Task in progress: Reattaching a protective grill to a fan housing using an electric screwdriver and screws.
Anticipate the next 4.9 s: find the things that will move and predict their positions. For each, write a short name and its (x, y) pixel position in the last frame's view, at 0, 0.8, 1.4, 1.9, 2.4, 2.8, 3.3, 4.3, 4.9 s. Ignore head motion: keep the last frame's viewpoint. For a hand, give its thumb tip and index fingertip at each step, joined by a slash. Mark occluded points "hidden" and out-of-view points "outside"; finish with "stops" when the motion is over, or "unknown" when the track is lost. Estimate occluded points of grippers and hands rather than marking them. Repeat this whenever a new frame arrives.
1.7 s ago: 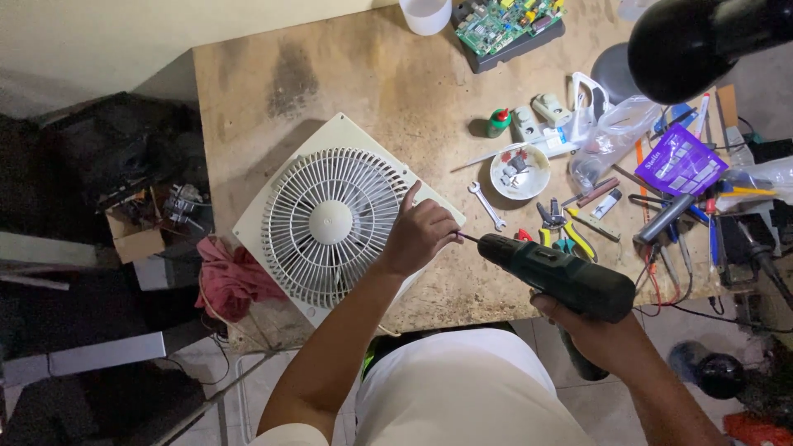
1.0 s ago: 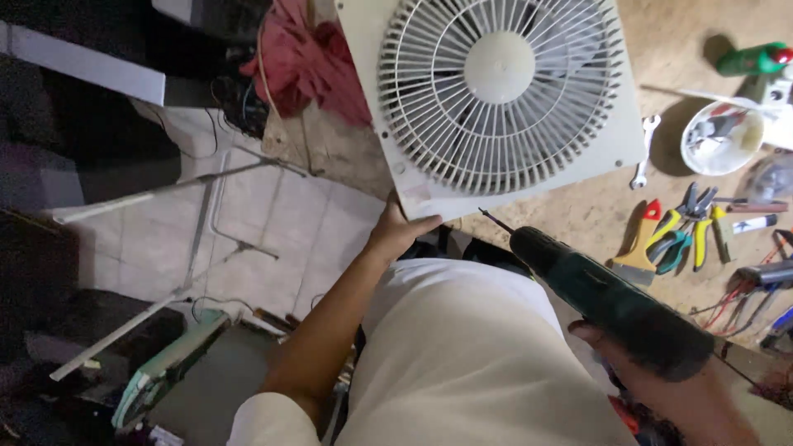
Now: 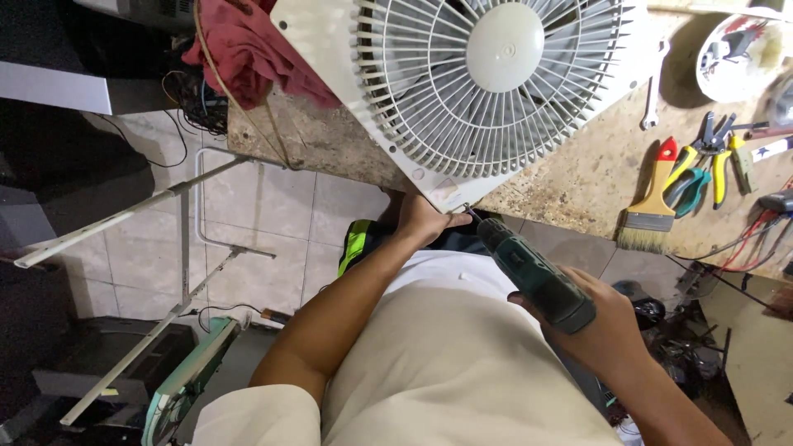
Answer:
cream box fan with round grill: (506, 47) (506, 53) (502, 54) (494, 53) (416, 33) (351, 33) (360, 31) (537, 17) (537, 17)
teal and black cordless screwdriver: (535, 275) (519, 264) (506, 264) (554, 276) outside outside outside outside outside
left hand: (472, 220)/(453, 194) (469, 222)/(455, 191) (466, 219)/(453, 188) (466, 215)/(445, 184) (372, 187)/(359, 147) (270, 112)/(261, 64) outside outside (698, 89)/(696, 84)
right hand: (519, 307)/(538, 279) (514, 288)/(524, 259) (511, 289)/(516, 262) (542, 306)/(560, 277) outside/(777, 213) outside outside outside outside

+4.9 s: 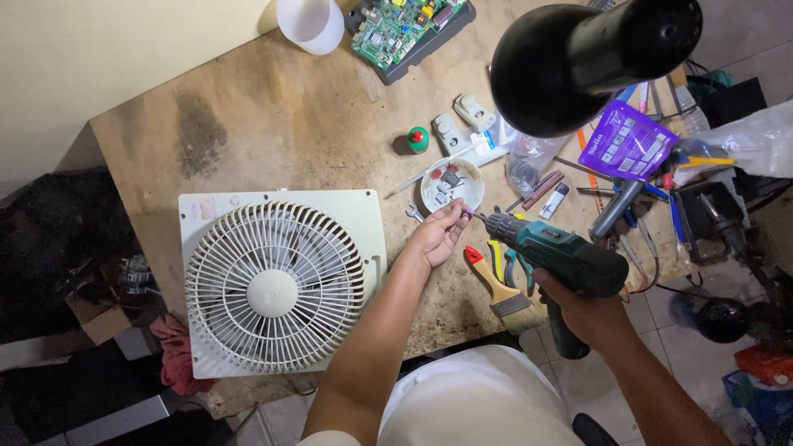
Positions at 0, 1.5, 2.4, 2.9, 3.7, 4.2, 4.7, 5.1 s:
cream box fan with round grill: (273, 292) (291, 266) (301, 264) (300, 265) (281, 285) (268, 298) stops
teal and black cordless screwdriver: (560, 254) (410, 420) (393, 415) (388, 407) (446, 364) (511, 229) (512, 224) (548, 260)
left hand: (457, 207)/(460, 200) (362, 351)/(350, 354) (367, 354)/(351, 348) (366, 353)/(349, 348) (335, 368)/(336, 358) (295, 378)/(270, 361) (267, 382)/(240, 381) (403, 284)/(405, 271)
right hand: (545, 281)/(547, 282) outside/(416, 409) (398, 440)/(399, 406) (398, 430)/(399, 404) (433, 392)/(453, 368) (487, 247)/(506, 231) (492, 241)/(512, 226) (525, 288)/(536, 270)

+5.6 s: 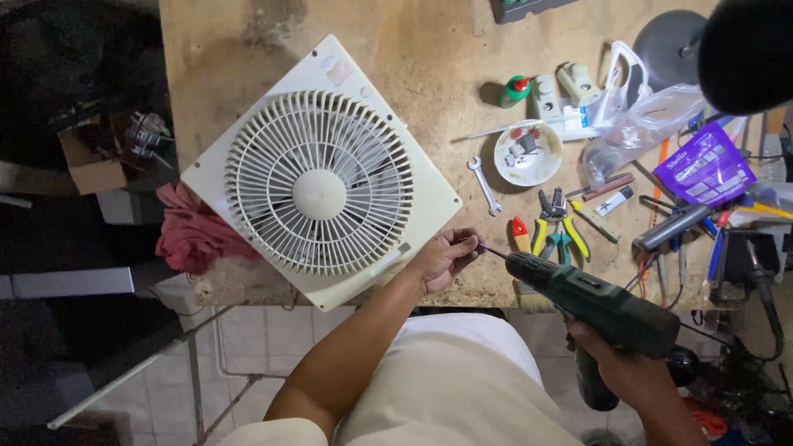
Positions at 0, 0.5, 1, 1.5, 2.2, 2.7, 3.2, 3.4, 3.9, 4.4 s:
cream box fan with round grill: (320, 195) (320, 195) (320, 195) (326, 189) (333, 186) (335, 184) (341, 184) (332, 186) (323, 192) (312, 196)
teal and black cordless screwdriver: (595, 305) (539, 332) (442, 360) (393, 338) (363, 319) (366, 310) (364, 309) (360, 309) (537, 288) (596, 212)
small metal screw: (478, 222) (425, 259) (378, 293) (335, 293) (319, 289) hidden hidden hidden hidden hidden
left hand: (474, 240)/(477, 234) (429, 266)/(432, 265) (381, 281)/(391, 279) (337, 299)/(310, 291) (341, 293)/(312, 284) (347, 295)/(322, 284) (348, 295)/(316, 281) (342, 296)/(307, 278) (318, 298)/(293, 283) (318, 296)/(284, 275)
right hand: (578, 328)/(570, 329) (524, 359)/(526, 347) (432, 391)/(439, 359) (382, 371)/(399, 336) (355, 345)/(379, 334) (375, 339)/(385, 313) (382, 337)/(386, 312) (380, 340)/(382, 312) (515, 311)/(534, 294) (570, 226)/(585, 223)

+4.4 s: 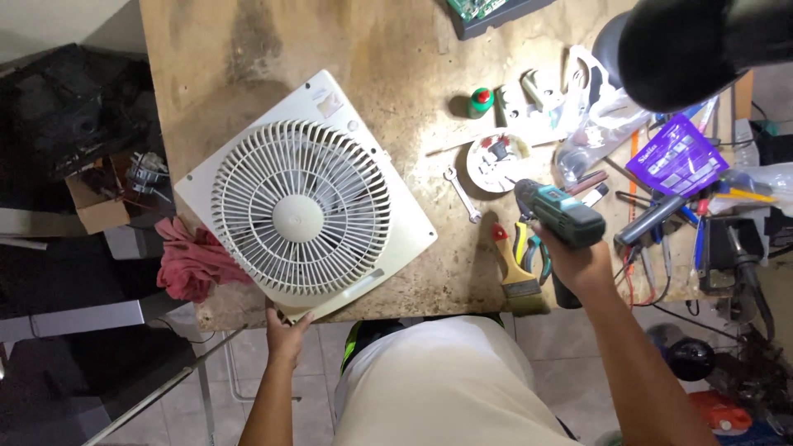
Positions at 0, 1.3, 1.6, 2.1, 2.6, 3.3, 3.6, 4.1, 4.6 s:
teal and black cordless screwdriver: (561, 212) (578, 223) (591, 226) (568, 250) (559, 283) (483, 280) (472, 270) (450, 266) (450, 257)
left hand: (310, 313)/(277, 296) (493, 181)/(499, 175) (489, 180)/(486, 169) (486, 199)/(484, 194) (467, 238)/(471, 231) (393, 265)/(392, 227) stops
right hand: (536, 228)/(555, 224) (562, 237)/(564, 249) (567, 241)/(570, 248) (548, 269)/(550, 268) (542, 304)/(545, 311) (470, 302)/(490, 303) (460, 289)/(479, 290) (445, 286)/(456, 283) (438, 275)/(455, 279)

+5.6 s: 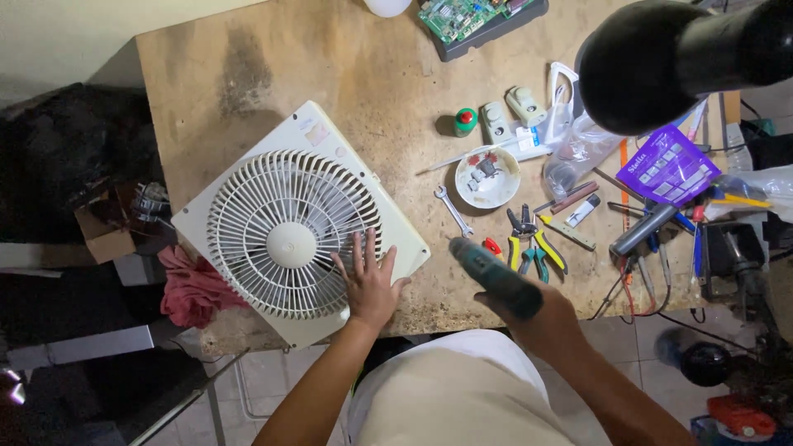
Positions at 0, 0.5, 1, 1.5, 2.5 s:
teal and black cordless screwdriver: (497, 278) (589, 235) (552, 209) (570, 230) (463, 368)
left hand: (407, 279)/(395, 248) (482, 192)/(472, 180) (466, 185)/(459, 179) (487, 206)/(491, 186) (413, 306)/(414, 307)
right hand: (483, 291)/(504, 293) (570, 243)/(575, 254) (524, 216)/(544, 219) (543, 234)/(564, 239) (447, 397)/(467, 390)

